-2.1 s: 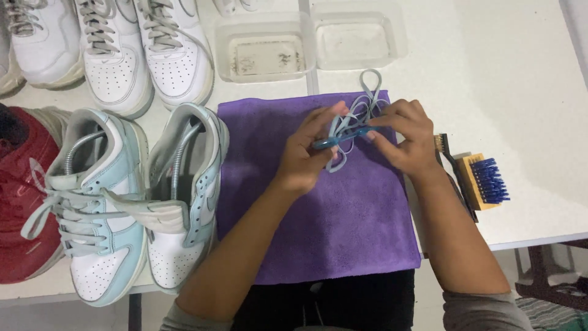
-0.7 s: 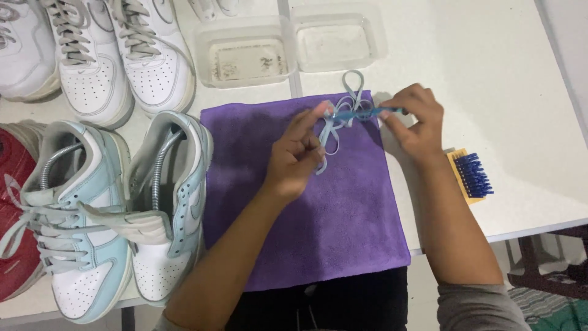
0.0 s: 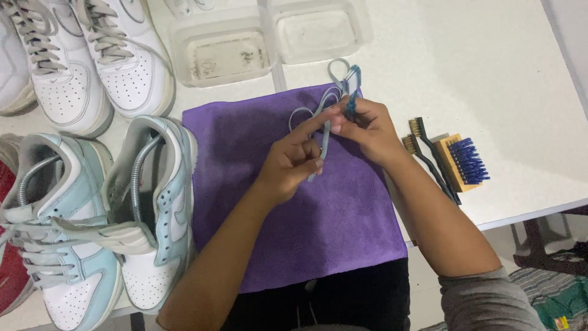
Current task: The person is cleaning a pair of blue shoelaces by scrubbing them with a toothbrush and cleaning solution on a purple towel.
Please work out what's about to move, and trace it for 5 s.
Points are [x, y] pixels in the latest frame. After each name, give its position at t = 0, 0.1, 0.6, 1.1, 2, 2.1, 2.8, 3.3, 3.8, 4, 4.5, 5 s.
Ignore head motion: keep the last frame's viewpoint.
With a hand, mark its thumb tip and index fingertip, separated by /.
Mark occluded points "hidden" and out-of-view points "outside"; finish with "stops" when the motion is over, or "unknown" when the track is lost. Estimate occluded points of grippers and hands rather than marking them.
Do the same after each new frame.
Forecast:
blue toothbrush: [353, 95] [351, 96] [343, 110] [404, 73] [446, 50] [447, 50] [463, 48] [404, 88] [358, 121] [365, 103] [378, 69] [417, 40]
light blue shoelace: [326, 115] [326, 115] [329, 116] [338, 116] [340, 109] [340, 109] [342, 115] [331, 112] [328, 114] [332, 115] [336, 112] [344, 110]
left hand: [319, 166]/[323, 121] [319, 165]/[324, 117] [321, 173]/[338, 126] [318, 160]/[330, 128] [306, 138]/[307, 110] [304, 137]/[304, 110] [300, 147]/[316, 112] [319, 149]/[330, 113] [331, 152]/[337, 138] [333, 154]/[336, 154] [318, 148]/[327, 134] [326, 157]/[337, 146]
right hand: [330, 126]/[327, 113] [330, 127]/[327, 111] [332, 134]/[320, 118] [362, 91]/[361, 89] [407, 68]/[404, 62] [408, 67]/[406, 61] [419, 64]/[415, 58] [351, 100]/[350, 94] [331, 123]/[328, 118] [339, 116]/[339, 106] [365, 87]/[364, 85] [401, 63]/[397, 64]

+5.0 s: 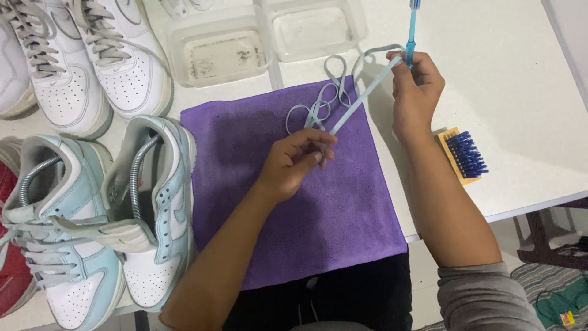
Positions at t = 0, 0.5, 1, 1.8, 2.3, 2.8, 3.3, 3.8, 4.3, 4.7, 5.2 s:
blue toothbrush: [412, 35] [409, 36] [347, 73] [334, 90] [334, 92] [335, 89] [339, 90] [343, 103] [348, 97] [319, 91] [293, 63]
light blue shoelace: [340, 107] [336, 105] [326, 104] [323, 106] [323, 106] [322, 108] [320, 108] [320, 110] [322, 109] [317, 114] [315, 126]
left hand: [323, 154]/[333, 143] [319, 150]/[324, 116] [315, 153]/[320, 107] [316, 160]/[320, 105] [318, 155]/[321, 109] [319, 156]/[319, 110] [319, 154]/[323, 113] [319, 152]/[321, 112] [320, 153]/[322, 113] [318, 150]/[319, 104] [316, 152]/[318, 114]
right hand: [396, 59]/[392, 60] [389, 76]/[395, 51] [339, 117]/[333, 108] [324, 127]/[322, 120] [323, 124]/[324, 123] [325, 124]/[326, 120] [321, 124]/[324, 119] [325, 123]/[328, 119] [323, 123]/[330, 114] [340, 106]/[337, 97] [316, 75]/[316, 65]

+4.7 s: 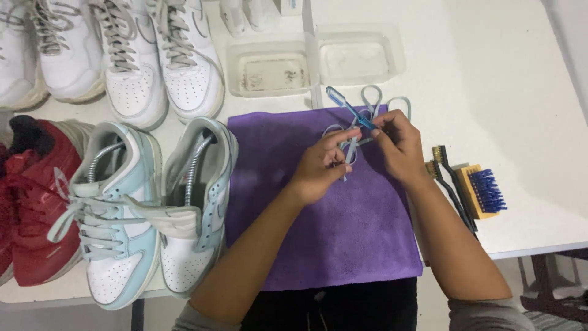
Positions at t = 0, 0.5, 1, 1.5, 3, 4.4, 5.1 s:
blue toothbrush: [356, 114] [336, 86] [324, 82] [324, 83] [364, 130] [360, 134] [365, 134]
light blue shoelace: [356, 134] [349, 145] [350, 144] [349, 144] [351, 136] stops
left hand: [352, 167]/[359, 125] [346, 168]/[353, 134] [348, 167]/[356, 129] [348, 166]/[354, 128] [339, 154]/[329, 117] [344, 158]/[343, 119] [345, 158]/[341, 117]
right hand: [375, 129]/[373, 122] [355, 99]/[356, 90] [341, 85]/[345, 84] [347, 85]/[342, 80] [370, 128]/[384, 124] [362, 132]/[379, 125] [367, 133]/[385, 125]

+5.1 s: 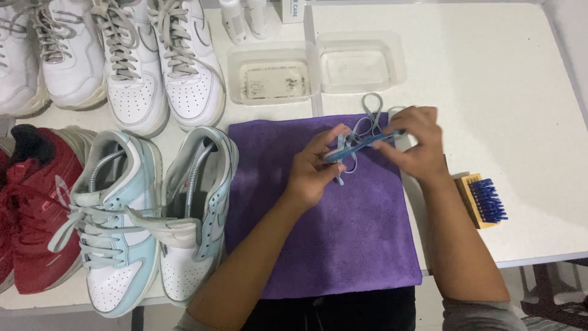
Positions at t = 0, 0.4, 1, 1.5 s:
blue toothbrush: [365, 144] [368, 138] [373, 139] [380, 131]
right hand: [367, 143]/[385, 135] [369, 136]/[387, 128] [376, 138]/[393, 129] [385, 131]/[401, 125]

